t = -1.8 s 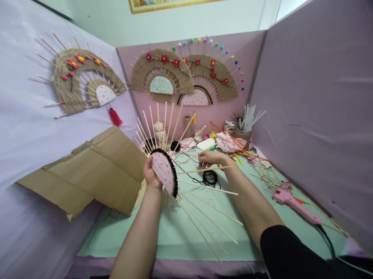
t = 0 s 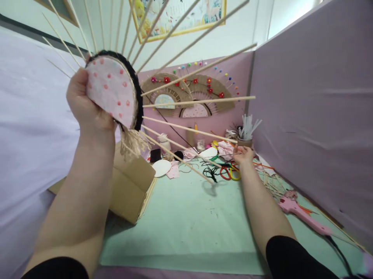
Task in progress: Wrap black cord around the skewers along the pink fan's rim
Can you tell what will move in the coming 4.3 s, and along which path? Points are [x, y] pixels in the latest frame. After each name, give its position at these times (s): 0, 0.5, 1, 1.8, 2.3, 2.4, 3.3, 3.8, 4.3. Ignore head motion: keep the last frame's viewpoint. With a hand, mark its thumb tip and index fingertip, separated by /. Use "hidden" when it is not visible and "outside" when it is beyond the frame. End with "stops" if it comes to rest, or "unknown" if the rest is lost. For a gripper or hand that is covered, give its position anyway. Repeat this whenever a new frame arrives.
pink polka-dot fan with wooden skewers: [114, 89] [170, 157] [183, 187] [179, 189] [179, 192] [178, 192] [176, 187] [178, 190] [183, 193]
black cord: [210, 172] [211, 192] [209, 193] [206, 193] [208, 192] [208, 192] [209, 193] [206, 192] [209, 185]
left hand: [84, 72]/[93, 57] [156, 133]/[164, 126] [173, 168]/[176, 161] [166, 173]/[171, 164] [168, 174]/[173, 166] [168, 173]/[173, 165] [163, 172]/[166, 164] [165, 174]/[168, 165] [171, 175]/[176, 168]
right hand: [241, 146]/[242, 147] [222, 150]/[223, 150] unknown

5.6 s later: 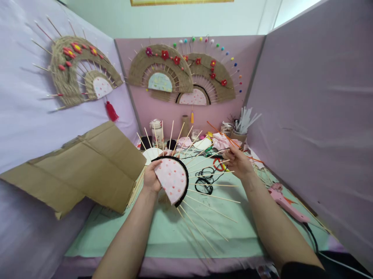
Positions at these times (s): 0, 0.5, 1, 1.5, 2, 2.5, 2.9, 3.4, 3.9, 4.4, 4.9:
pink polka-dot fan with wooden skewers: [173, 179] [172, 178] [171, 177] [170, 176] [170, 175] [170, 175] [169, 175] [166, 173] [171, 175] [173, 176] [177, 177]
black cord: [205, 181] [205, 181] [204, 182] [204, 181] [205, 180] [205, 180] [205, 180] [205, 182] [204, 179] [203, 183] [205, 191]
left hand: [163, 161]/[165, 151] [161, 160]/[164, 150] [159, 160]/[162, 152] [156, 160]/[159, 149] [157, 159]/[159, 149] [157, 159]/[158, 149] [156, 159]/[157, 149] [152, 159]/[154, 148] [157, 160]/[160, 149] [160, 160]/[162, 150] [165, 162]/[168, 158]
right hand: [230, 146]/[233, 154] [229, 150]/[234, 155] [220, 154]/[225, 161] [217, 155]/[222, 161] [229, 150]/[230, 154] [232, 152]/[235, 156] [232, 153]/[234, 157] [214, 168]/[218, 171] [189, 208]/[195, 210] [194, 183]/[186, 173] [195, 190]/[184, 175]

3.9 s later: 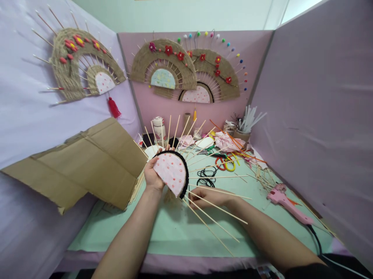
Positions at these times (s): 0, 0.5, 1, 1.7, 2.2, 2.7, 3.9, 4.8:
pink polka-dot fan with wooden skewers: [173, 173] [175, 174] [178, 175] [194, 158] [189, 162] [175, 157] [175, 158] [167, 155]
black cord: [206, 177] [206, 182] [208, 190] [208, 190] [208, 190] [202, 181] stops
left hand: [159, 157]/[162, 147] [162, 158]/[165, 148] [168, 160]/[170, 156] [174, 160]/[174, 160] [194, 171]/[199, 171] [182, 163]/[191, 157] [179, 163]/[190, 160] [173, 158]/[176, 153]
right hand: [191, 207]/[196, 209] [197, 181]/[189, 171] [198, 188]/[186, 174] [204, 166]/[200, 159] [200, 171]/[196, 164] [201, 172]/[195, 164] [192, 181]/[194, 187] [209, 168]/[208, 171]

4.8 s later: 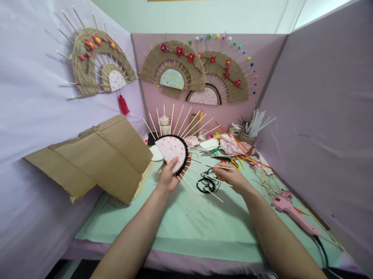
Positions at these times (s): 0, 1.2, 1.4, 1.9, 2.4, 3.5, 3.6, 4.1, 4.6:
pink polka-dot fan with wooden skewers: [173, 153] [175, 155] [179, 157] [179, 157] [179, 156] [168, 153] [168, 153] [178, 156] [180, 158]
left hand: [179, 157]/[182, 152] [177, 157]/[188, 152] [180, 158]/[192, 154] [178, 157]/[194, 156] [178, 157]/[193, 159] [169, 153]/[178, 154] [169, 153]/[178, 154] [176, 157]/[189, 158] [180, 159]/[192, 161]
right hand: [214, 169]/[213, 172] [205, 202]/[208, 205] [201, 207]/[204, 210] [200, 211]/[202, 215] [201, 211]/[203, 215] [236, 190]/[235, 194] [230, 198]/[230, 203] [206, 197]/[208, 202] [203, 187]/[201, 182]

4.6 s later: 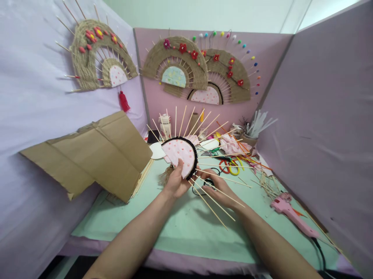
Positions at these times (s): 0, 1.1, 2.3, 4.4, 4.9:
pink polka-dot fan with wooden skewers: [181, 157] [188, 161] [181, 158] [181, 157] [188, 160]
black cord: [209, 179] hidden [211, 177] [220, 193] [220, 189]
left hand: [181, 158]/[193, 161] [193, 167]/[197, 161] [187, 161]/[192, 158] [184, 158]/[194, 158] [191, 163]/[195, 159]

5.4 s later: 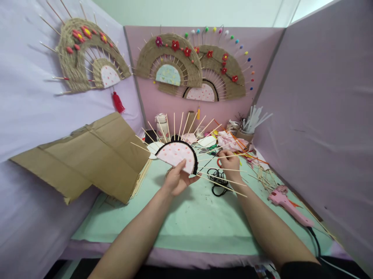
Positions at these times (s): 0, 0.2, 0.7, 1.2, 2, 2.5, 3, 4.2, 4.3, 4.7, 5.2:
pink polka-dot fan with wooden skewers: [178, 157] [178, 157] [177, 156] [177, 155] [186, 160] [192, 164] [191, 164] [184, 158] [185, 159] [188, 161] [196, 166]
black cord: [218, 181] [219, 181] [224, 182] [236, 191] [239, 190] [227, 185] [227, 185] [243, 192] [242, 193] [240, 194] [238, 193]
left hand: [187, 160]/[191, 159] [187, 160]/[191, 160] [186, 160]/[190, 158] [186, 159]/[190, 158] [193, 166]/[199, 166] [198, 172]/[202, 170] [198, 171]/[204, 171] [192, 165]/[197, 164] [192, 165]/[197, 164] [194, 168]/[199, 167] [201, 176]/[208, 174]
right hand: [220, 152]/[218, 156] [221, 152]/[219, 155] [228, 157]/[228, 162] [253, 189]/[248, 189] [233, 155]/[234, 156] [230, 152]/[231, 153] [232, 152]/[234, 153] [272, 174]/[265, 177] [271, 167]/[266, 173] [244, 150]/[244, 152] [230, 151]/[230, 149]

